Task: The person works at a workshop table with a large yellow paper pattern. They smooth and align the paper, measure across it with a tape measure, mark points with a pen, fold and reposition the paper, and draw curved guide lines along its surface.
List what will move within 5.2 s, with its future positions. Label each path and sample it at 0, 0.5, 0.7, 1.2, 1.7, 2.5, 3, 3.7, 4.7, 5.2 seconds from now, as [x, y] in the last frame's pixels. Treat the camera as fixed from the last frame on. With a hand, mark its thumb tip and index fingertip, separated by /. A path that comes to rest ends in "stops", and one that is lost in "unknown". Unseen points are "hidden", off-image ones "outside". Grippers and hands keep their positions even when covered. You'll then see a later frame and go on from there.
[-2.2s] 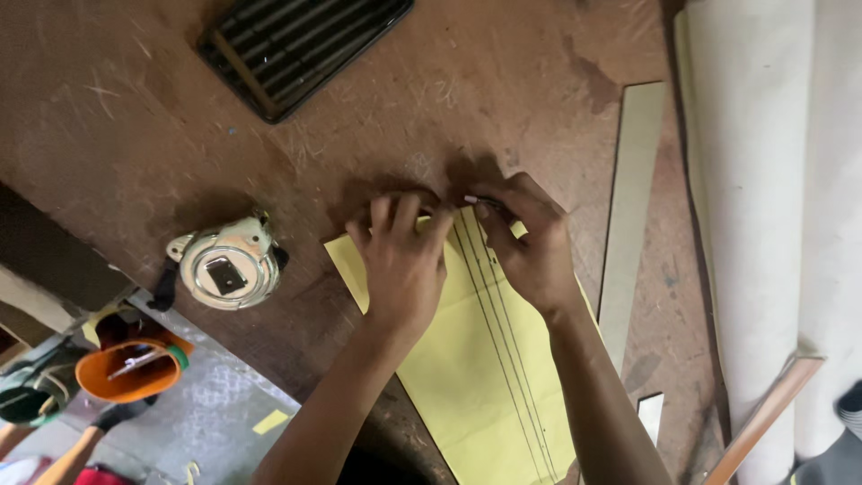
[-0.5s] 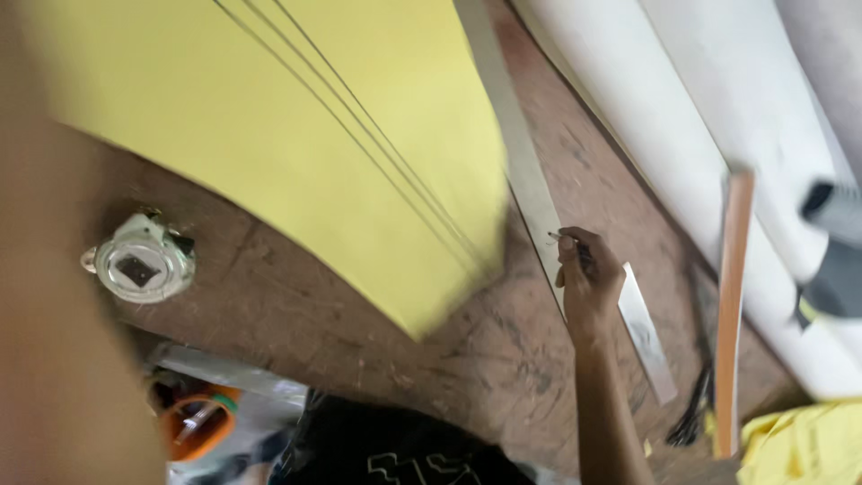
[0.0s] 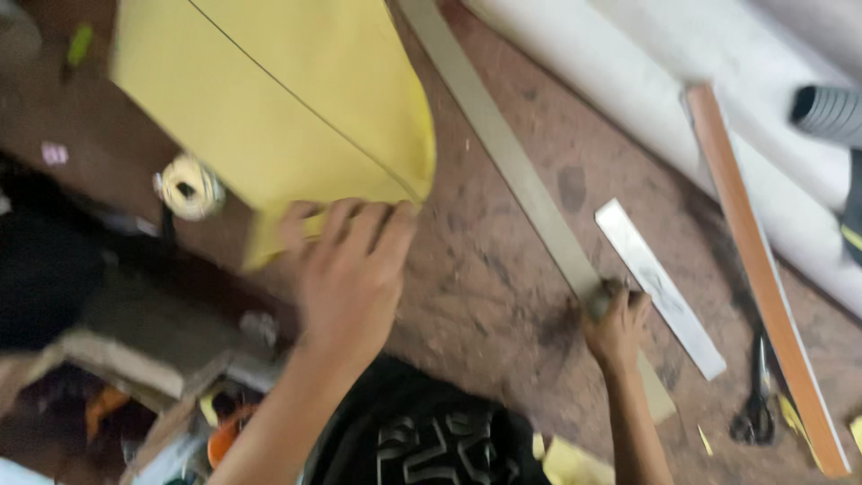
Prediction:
yellow paper pattern: [276, 94] [369, 185] [404, 179] stops
long gray-brown straightedge strip: [525, 189] [559, 232] [578, 236] [457, 200] [428, 227] [426, 222] [397, 196] [424, 230] [371, 160] [372, 163]
dark pen: hidden hidden hidden hidden [531, 317] [540, 339] [529, 347] [530, 350] [411, 140] [408, 146]
left hand: [383, 244]/[398, 213] [434, 306]/[440, 292] [404, 275]/[391, 243] [441, 279]/[421, 242] [355, 107]/[330, 69] [357, 128]/[333, 91] [346, 126]/[324, 91] [349, 133]/[318, 92] [295, 85]/[281, 55] [296, 62]/[276, 32]
right hand: [582, 301]/[609, 279] [608, 301]/[616, 296] [637, 329]/[633, 331] [555, 333]/[554, 325] [519, 326]/[523, 319] [502, 350]/[527, 325] [489, 358]/[516, 334] [490, 354]/[518, 333] [389, 161]/[394, 136] [387, 163]/[391, 136]

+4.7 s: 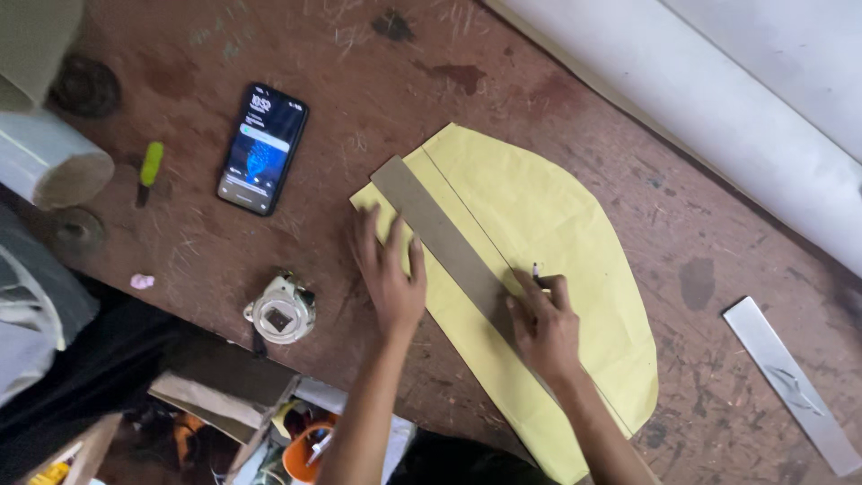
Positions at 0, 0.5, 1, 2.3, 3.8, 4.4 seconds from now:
long gray-brown straightedge strip: [492, 296] [496, 299] [525, 313] [500, 316] [518, 348] [501, 329]
dark pen: [539, 278] [535, 285] [594, 353] [629, 480] [636, 462] [618, 470]
left hand: [418, 238]/[402, 210] [416, 211]/[395, 183] [454, 222]/[427, 175] [409, 199]/[390, 162] [418, 217]/[392, 176] [427, 252]/[385, 176]
right hand: [513, 300]/[519, 272] [510, 300]/[516, 275] [555, 366]/[574, 339] [585, 470]/[622, 458] [614, 470]/[622, 447] [610, 471]/[615, 454]

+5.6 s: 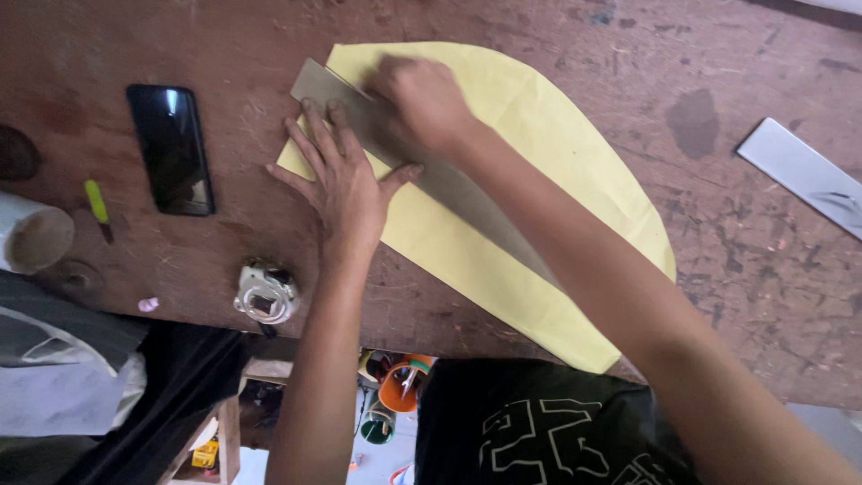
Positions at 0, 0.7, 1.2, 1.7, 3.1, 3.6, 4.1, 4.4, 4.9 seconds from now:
yellow paper pattern: [505, 189] [505, 189] [505, 189] [505, 189] [545, 274] outside [540, 167] [431, 231] [479, 241]
long gray-brown straightedge strip: [492, 229] [495, 223] [554, 231] [756, 168] [798, 186] stops
dark pen: hidden [733, 337] hidden hidden [720, 211] hidden hidden hidden [761, 128]
left hand: [419, 172]/[327, 108] [391, 165]/[313, 109] [472, 304]/[445, 283] [481, 322]/[468, 300] [500, 303]/[466, 287] unknown
right hand: [381, 108]/[376, 93] [708, 354]/[706, 324] [696, 320]/[697, 307] [757, 237]/[763, 209] [682, 250]/[687, 243] unknown

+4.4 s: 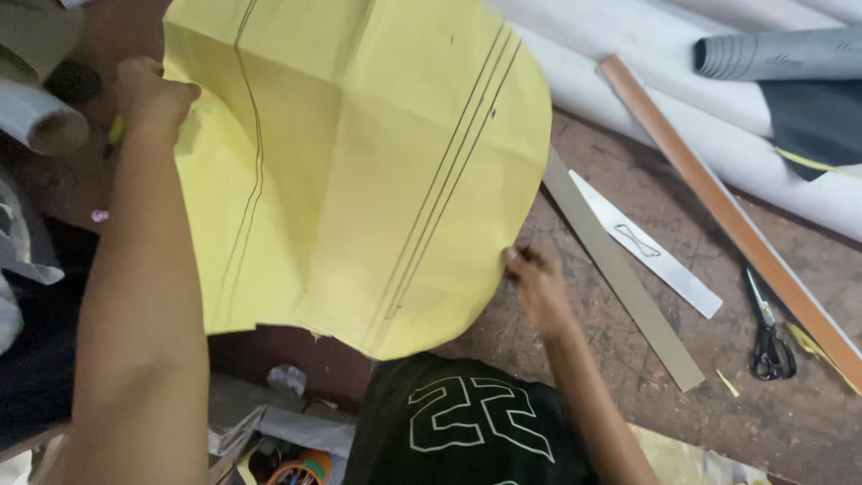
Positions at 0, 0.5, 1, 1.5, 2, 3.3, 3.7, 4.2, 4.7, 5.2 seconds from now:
yellow paper pattern: [343, 162] [377, 200] [352, 212] stops
silver tape measure: [204, 224] [204, 224] [204, 224] [204, 224] [208, 213] [167, 296] [233, 318] [224, 309] [219, 302] [228, 306]
dark pen: hidden [546, 166] [484, 246] [481, 239] [466, 230] hidden [299, 319] [438, 332] [455, 334] [452, 333]
left hand: [208, 78]/[184, 62] [257, 163]/[228, 122] [411, 277]/[400, 240] [253, 265]/[228, 243] [249, 247]/[226, 195] [161, 309]/[188, 267] [231, 337]/[271, 279] [221, 324]/[262, 296] stops
right hand: [511, 251]/[503, 254] [525, 157]/[537, 150] [455, 285]/[476, 240] [455, 282]/[472, 239] [434, 264]/[456, 228] [301, 320]/[298, 303] [276, 317]/[283, 315] [426, 322]/[431, 318] [440, 323]/[449, 319] [441, 320]/[447, 319]

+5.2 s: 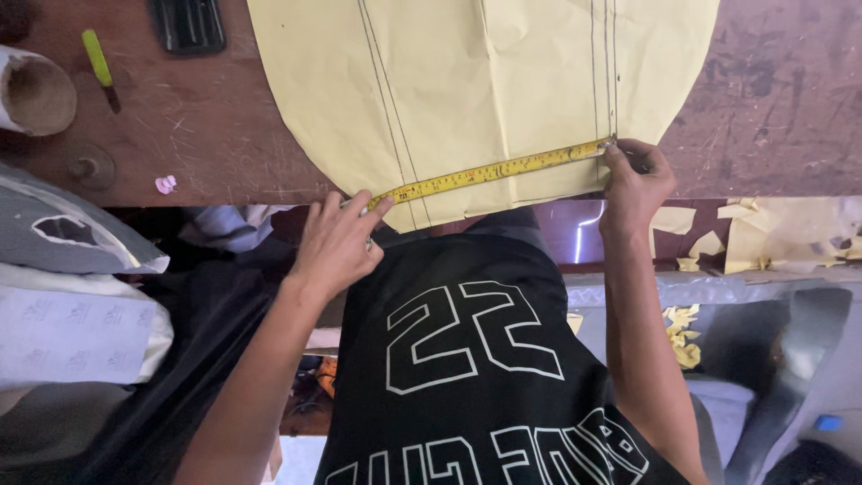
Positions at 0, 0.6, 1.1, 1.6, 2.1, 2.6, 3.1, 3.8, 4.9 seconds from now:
silver tape measure: [358, 229] [361, 221] [364, 230] [362, 230] [344, 198] [277, 18] [281, 4] [283, 10] outside
dark pen: [633, 159] [636, 155] [652, 160] [652, 163] [649, 164] [643, 163] [653, 171] stops
left hand: [367, 246]/[387, 199] [375, 248]/[389, 199] [375, 248]/[388, 200] [373, 252]/[386, 200] [354, 207]/[372, 157] [288, 45]/outside [291, 40]/outside [288, 35]/outside [281, 17]/outside
right hand: [612, 148]/[618, 143] [621, 146]/[621, 142] [637, 151]/[637, 144] [638, 151]/[637, 145] [632, 152]/[633, 146] [626, 151]/[627, 146] [633, 161]/[635, 154] stops

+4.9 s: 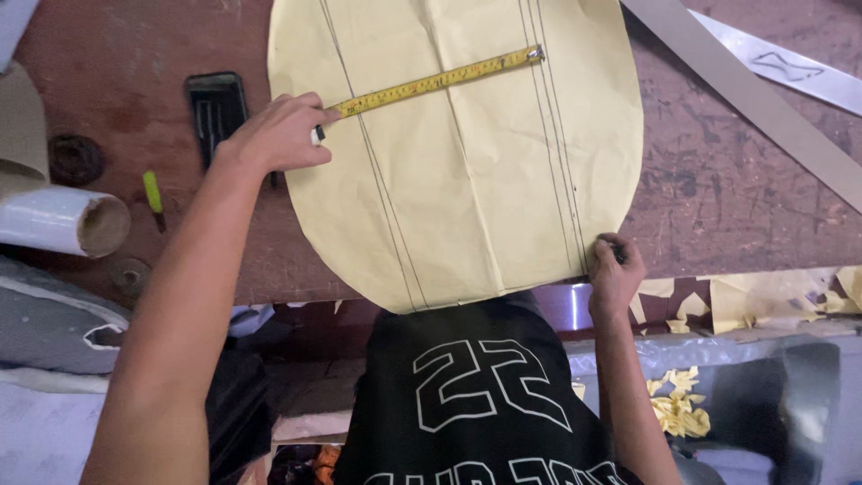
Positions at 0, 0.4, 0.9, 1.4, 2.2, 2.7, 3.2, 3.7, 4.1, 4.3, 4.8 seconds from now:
silver tape measure: [315, 133] [305, 71] [289, 45] [285, 50] [284, 49] [286, 44] [282, 59] [226, 256] [204, 262] [202, 264] [208, 283]
left hand: [318, 153]/[336, 113] [314, 97]/[327, 53] [299, 76]/[316, 33] [287, 80]/[304, 36] [284, 79]/[301, 34] [293, 76]/[309, 32] [294, 91]/[313, 44] [264, 251]/[185, 200] [246, 251]/[200, 235] [252, 250]/[218, 232] [392, 251]/[370, 205]
right hand: [599, 242]/[602, 237] [600, 242]/[601, 239] [602, 246]/[604, 241] [605, 250]/[610, 245] [609, 251]/[632, 230] [606, 250]/[628, 230] [604, 248]/[625, 227] [606, 243]/[628, 227] [593, 238]/[625, 214] [592, 247]/[622, 222] [515, 264]/[532, 227]

